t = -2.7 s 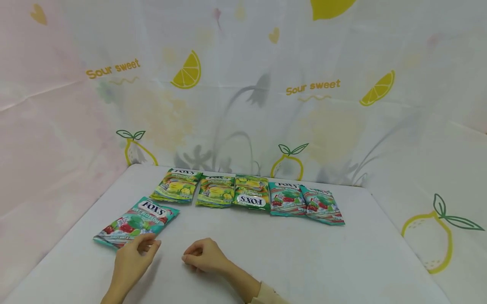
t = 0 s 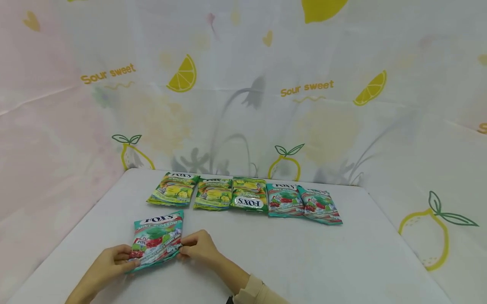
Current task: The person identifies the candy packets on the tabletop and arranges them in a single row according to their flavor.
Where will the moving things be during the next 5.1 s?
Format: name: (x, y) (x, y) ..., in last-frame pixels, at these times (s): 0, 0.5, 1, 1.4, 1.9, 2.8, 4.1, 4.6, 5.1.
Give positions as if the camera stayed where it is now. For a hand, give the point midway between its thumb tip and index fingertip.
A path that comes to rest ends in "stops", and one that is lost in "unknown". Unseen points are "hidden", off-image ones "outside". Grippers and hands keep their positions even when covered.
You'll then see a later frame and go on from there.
teal Fox's mint candy packet: (157, 240) (179, 239) (201, 237) (219, 236) (240, 234) (269, 235) (311, 229) (326, 220) (331, 215)
left hand: (131, 258) (156, 261) (180, 261) (199, 259) (221, 254) (251, 253) (294, 248) (310, 235) (316, 230)
right hand: (174, 250) (197, 251) (218, 250) (235, 250) (256, 249) (286, 253) (329, 247) (345, 240) (350, 233)

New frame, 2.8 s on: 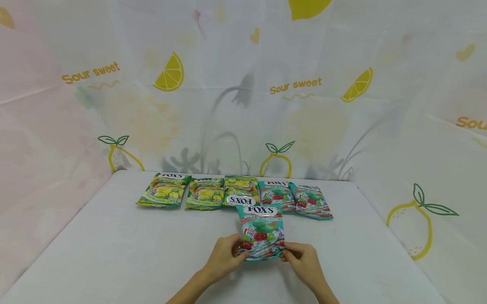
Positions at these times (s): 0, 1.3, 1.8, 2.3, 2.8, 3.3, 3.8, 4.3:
teal Fox's mint candy packet: (262, 232) (302, 225) (317, 216) (322, 210) (324, 208) (325, 205) (329, 201) (335, 200)
left hand: (244, 251) (287, 244) (302, 231) (307, 226) (308, 223) (305, 217) (319, 220) (323, 222)
right hand: (279, 250) (320, 242) (335, 234) (340, 227) (342, 224) (343, 219) (346, 213) (352, 211)

